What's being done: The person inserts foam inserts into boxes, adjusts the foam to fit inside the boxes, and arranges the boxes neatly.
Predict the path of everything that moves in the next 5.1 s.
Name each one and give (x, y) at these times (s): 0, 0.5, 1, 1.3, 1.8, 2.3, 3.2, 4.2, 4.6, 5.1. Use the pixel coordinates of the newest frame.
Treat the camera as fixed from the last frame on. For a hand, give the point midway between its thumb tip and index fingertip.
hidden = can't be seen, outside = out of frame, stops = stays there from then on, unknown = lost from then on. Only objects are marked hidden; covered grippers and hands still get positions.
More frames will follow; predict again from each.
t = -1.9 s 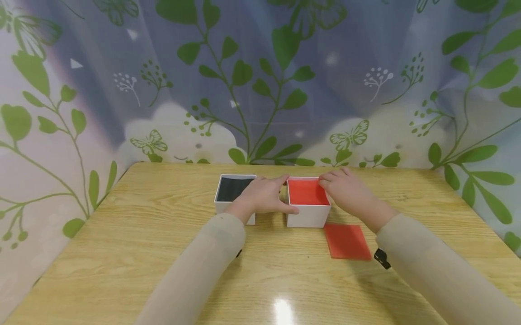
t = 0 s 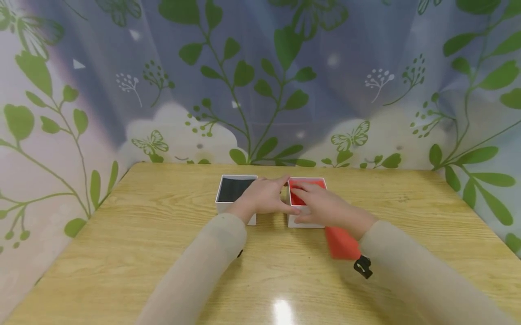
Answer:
red square foam insert: (344, 244) (344, 244) (344, 244) (344, 244) (344, 244) (344, 244) (343, 242) (354, 234) (357, 220) (341, 207)
right hand: (292, 203) (305, 204) (321, 210) (322, 210) (329, 211) (331, 215) (334, 237) (342, 227) (345, 214) (330, 203)

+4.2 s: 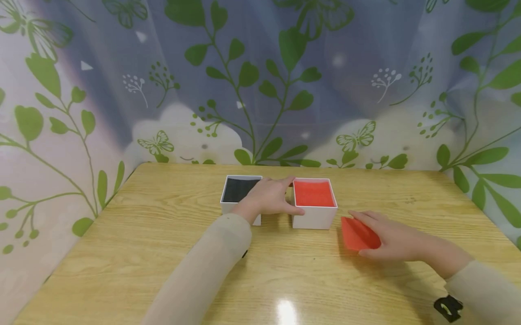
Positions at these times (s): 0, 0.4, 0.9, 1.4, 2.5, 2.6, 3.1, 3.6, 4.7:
red square foam insert: (360, 235) (363, 221) (346, 208) (324, 201) (312, 194) (312, 195) (312, 190) (313, 189) (314, 193)
right hand: (348, 228) (351, 215) (335, 204) (315, 197) (304, 194) (305, 197) (299, 203) (300, 201) (308, 219)

